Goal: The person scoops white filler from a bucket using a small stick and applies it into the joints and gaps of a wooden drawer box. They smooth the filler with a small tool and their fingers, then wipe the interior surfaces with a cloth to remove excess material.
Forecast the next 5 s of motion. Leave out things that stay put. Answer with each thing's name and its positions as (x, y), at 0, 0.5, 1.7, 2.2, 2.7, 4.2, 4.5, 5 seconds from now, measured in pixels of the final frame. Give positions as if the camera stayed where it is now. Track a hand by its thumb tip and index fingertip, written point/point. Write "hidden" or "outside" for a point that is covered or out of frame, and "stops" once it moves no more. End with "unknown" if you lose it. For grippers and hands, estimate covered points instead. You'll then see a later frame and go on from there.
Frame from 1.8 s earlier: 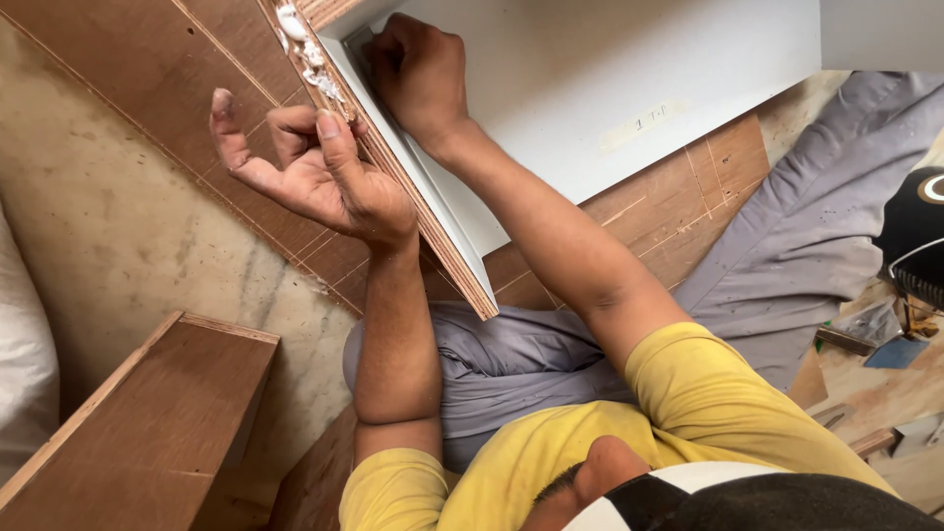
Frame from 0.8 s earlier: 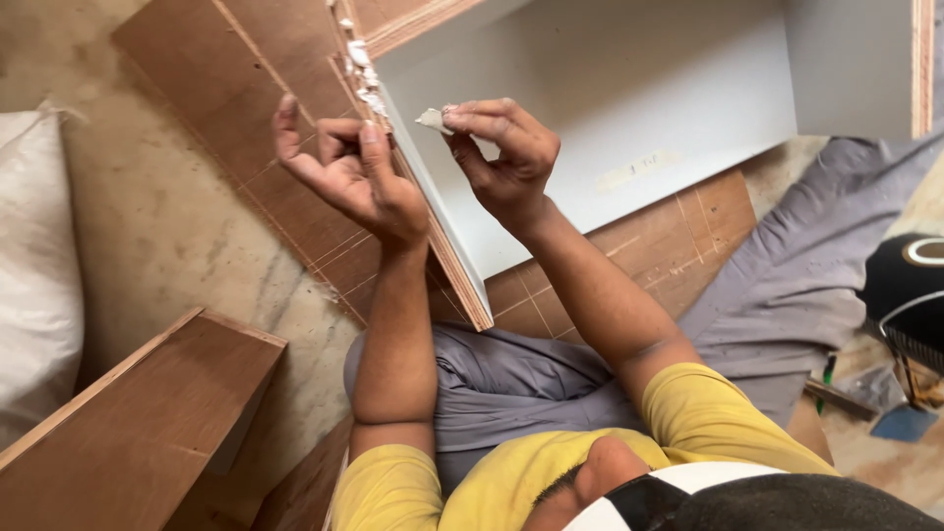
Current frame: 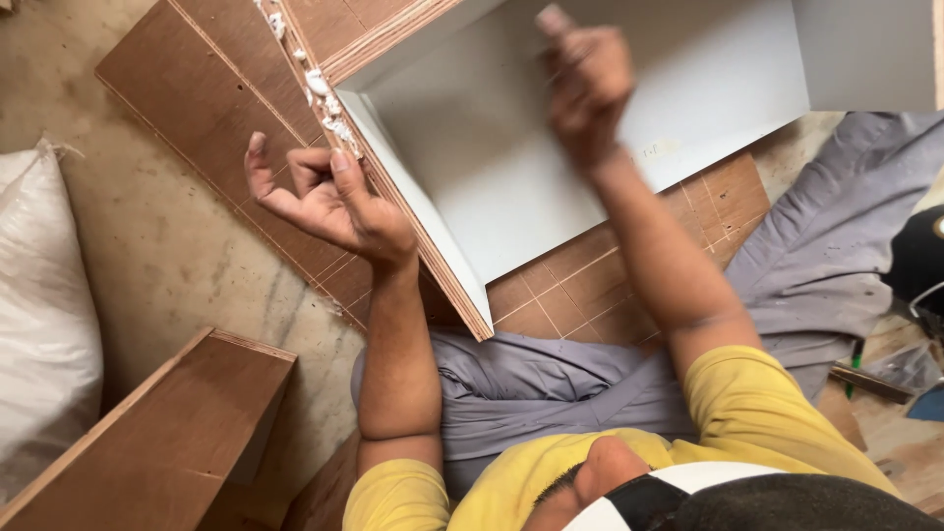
thin plywood stick with white filler: (313, 81) (312, 81) (338, 94) (341, 107) (352, 150) (407, 64) (413, 71) (415, 63)
small flat scraper: hidden hidden (381, 102) (404, 86) hidden (753, 113) (633, 26) (631, 15)
left hand: (335, 155)/(254, 140) (343, 160)/(264, 138) (356, 168)/(298, 143) (358, 161)/(279, 137) (352, 174)/(273, 161) (385, 151)/(330, 117) (394, 152)/(337, 120) (396, 142)/(343, 106)
right hand: (553, 44)/(543, 35) (566, 25)/(565, 27) (398, 107)/(387, 95) (436, 94)/(427, 85) (424, 133)/(412, 131) (750, 108)/(763, 102) (646, 19)/outside (639, 4)/outside

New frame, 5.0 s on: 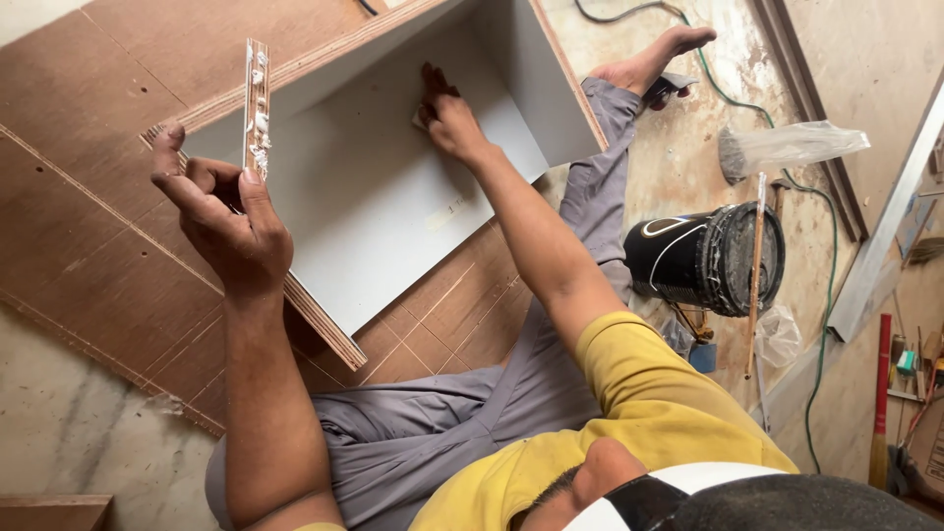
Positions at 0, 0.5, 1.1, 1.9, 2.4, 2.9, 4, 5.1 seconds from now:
thin plywood stick with white filler: (257, 109) (214, 110) (200, 60) (206, 53) (214, 98) (249, 90) (504, 384) (185, 464)
small flat scraper: (420, 119) (449, 217) outside (520, 132) (539, 207) (553, 153) (473, 231) (493, 220)
left hand: (239, 180)/(182, 140) (239, 175)/(182, 133) (243, 162)/(188, 125) (246, 162)/(196, 128) (236, 169)/(193, 133) (237, 173)/(187, 124) (393, 332)/(354, 315) (148, 399)/(110, 424)
right hand: (424, 112)/(424, 83) (453, 219)/(445, 218) outside/(500, 2) (495, 20)/(495, 21) (543, 204)/(541, 197) (549, 149)/(553, 143) (469, 230)/(469, 225) (490, 219)/(492, 215)

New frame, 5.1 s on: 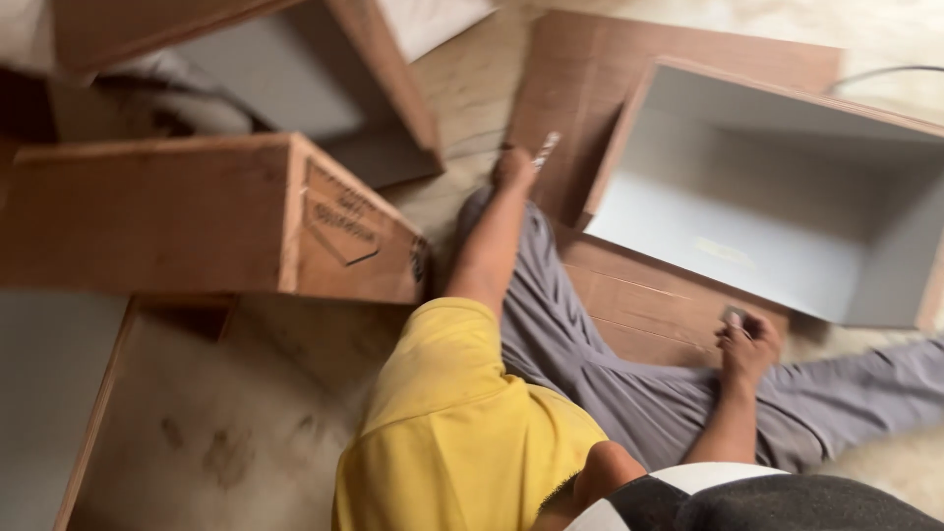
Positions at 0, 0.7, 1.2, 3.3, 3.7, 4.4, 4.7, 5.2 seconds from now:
thin plywood stick with white filler: (544, 150) (517, 129) stops
small flat scraper: (733, 316) (688, 276) (700, 292) (647, 320) hidden hidden hidden hidden
plywood drawer box with white interior: (221, 218) (221, 218) (235, 245) hidden (583, 127) (552, 285) (562, 282) (580, 268)
left hand: (518, 160)/(494, 154) (438, 248)/(426, 204) (148, 231)/(121, 207) unknown
right hand: (733, 313)/(737, 312) (691, 274)/(692, 276) (700, 287)/(699, 286) (641, 314)/(625, 299) (727, 280)/(720, 252) (759, 259)/(738, 252) (822, 250)/(830, 251) (544, 122)/(549, 122)

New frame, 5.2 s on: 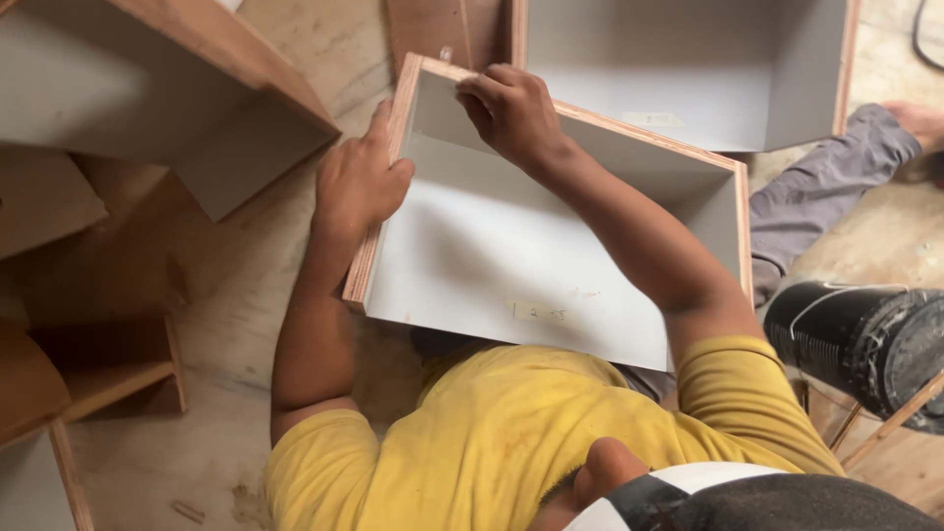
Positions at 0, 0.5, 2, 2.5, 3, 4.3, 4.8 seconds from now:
small flat scraper: hidden (439, 71) (442, 101) (439, 138) (504, 166) (914, 201) (930, 154)
plywood drawer box with white interior: (553, 229) (545, 201) (570, 204) (571, 211) (583, 243) (703, 149) (745, 134)
left hand: (398, 166)/(374, 96) (407, 163)/(390, 89) (414, 159)/(403, 77) (419, 159)/(409, 77) (429, 179)/(422, 96) (541, 100)/outside (545, 52)/outside
right hand: (462, 92)/(467, 90) (447, 81)/(448, 80) (451, 112)/(453, 112) (454, 138)/(451, 135) (510, 171)/(508, 168) (933, 217)/(924, 202) outside

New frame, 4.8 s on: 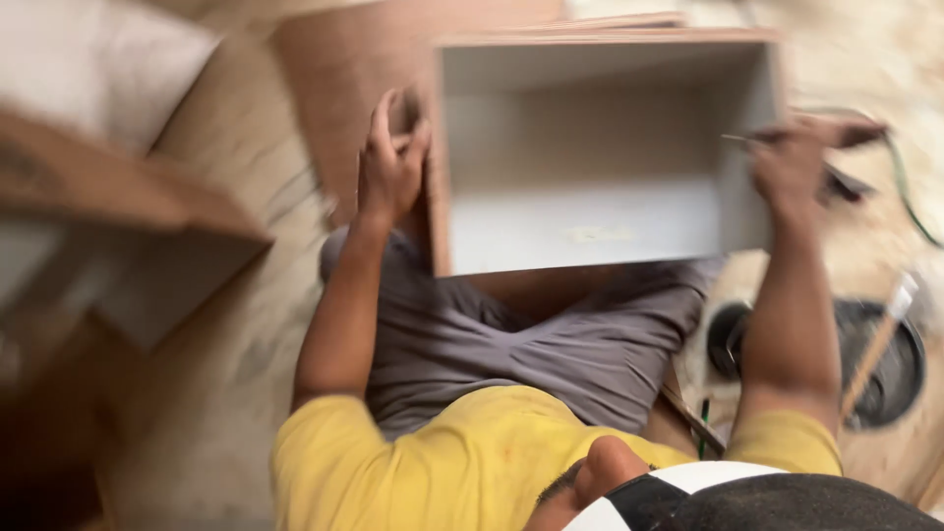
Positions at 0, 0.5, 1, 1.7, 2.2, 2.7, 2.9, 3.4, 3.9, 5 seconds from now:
thin plywood stick with white filler: (374, 156) (374, 156) (374, 156) (373, 174) (315, 142) (527, 228) (531, 228) (537, 234) (533, 234) (405, 55)
small flat scraper: (737, 139) (671, 200) (595, 270) (634, 287) (625, 269) (542, 271) (544, 271) (542, 274) (542, 288) (525, 87)
left hand: (422, 131)/(382, 90) (372, 194)/(355, 185) (373, 198)/(345, 181) (369, 183)/(350, 173) (349, 181)/(345, 182) (511, 280)/(501, 272) (514, 279)/(505, 272) (513, 286)/(506, 278) (508, 286)/(499, 281) (431, 95)/(431, 100)
right hand: (767, 149)/(762, 142) (686, 276)/(694, 268) (601, 279)/(613, 259) (637, 296)/(643, 285) (627, 276)/(641, 266) (545, 287)/(546, 281) (547, 284)/(549, 281) (543, 289)/(544, 282) (552, 291)/(553, 284) (530, 95)/(526, 90)

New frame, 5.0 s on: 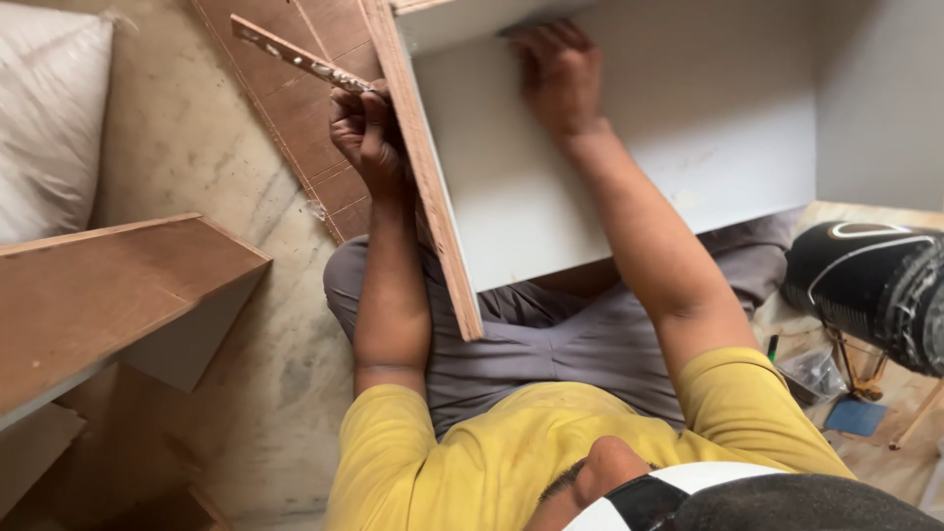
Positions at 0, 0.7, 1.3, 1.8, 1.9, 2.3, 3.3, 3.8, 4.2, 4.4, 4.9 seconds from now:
thin plywood stick with white filler: (302, 59) (304, 60) (314, 66) (335, 74) (337, 74) (349, 82) (329, 68) stops
small flat scraper: (510, 32) (427, 57) (519, 64) hidden hidden hidden hidden (447, 89) (448, 86) stops
left hand: (368, 93)/(370, 99) (373, 95)/(375, 90) (379, 102)/(382, 103) (387, 105)/(389, 107) (387, 104)/(388, 107) (392, 110)/(394, 113) (388, 107)/(391, 111) (390, 109)/(396, 112) (394, 110)/(399, 115) stops
right hand: (521, 42)/(513, 37) (441, 65)/(430, 58) (524, 70)/(532, 56) unknown

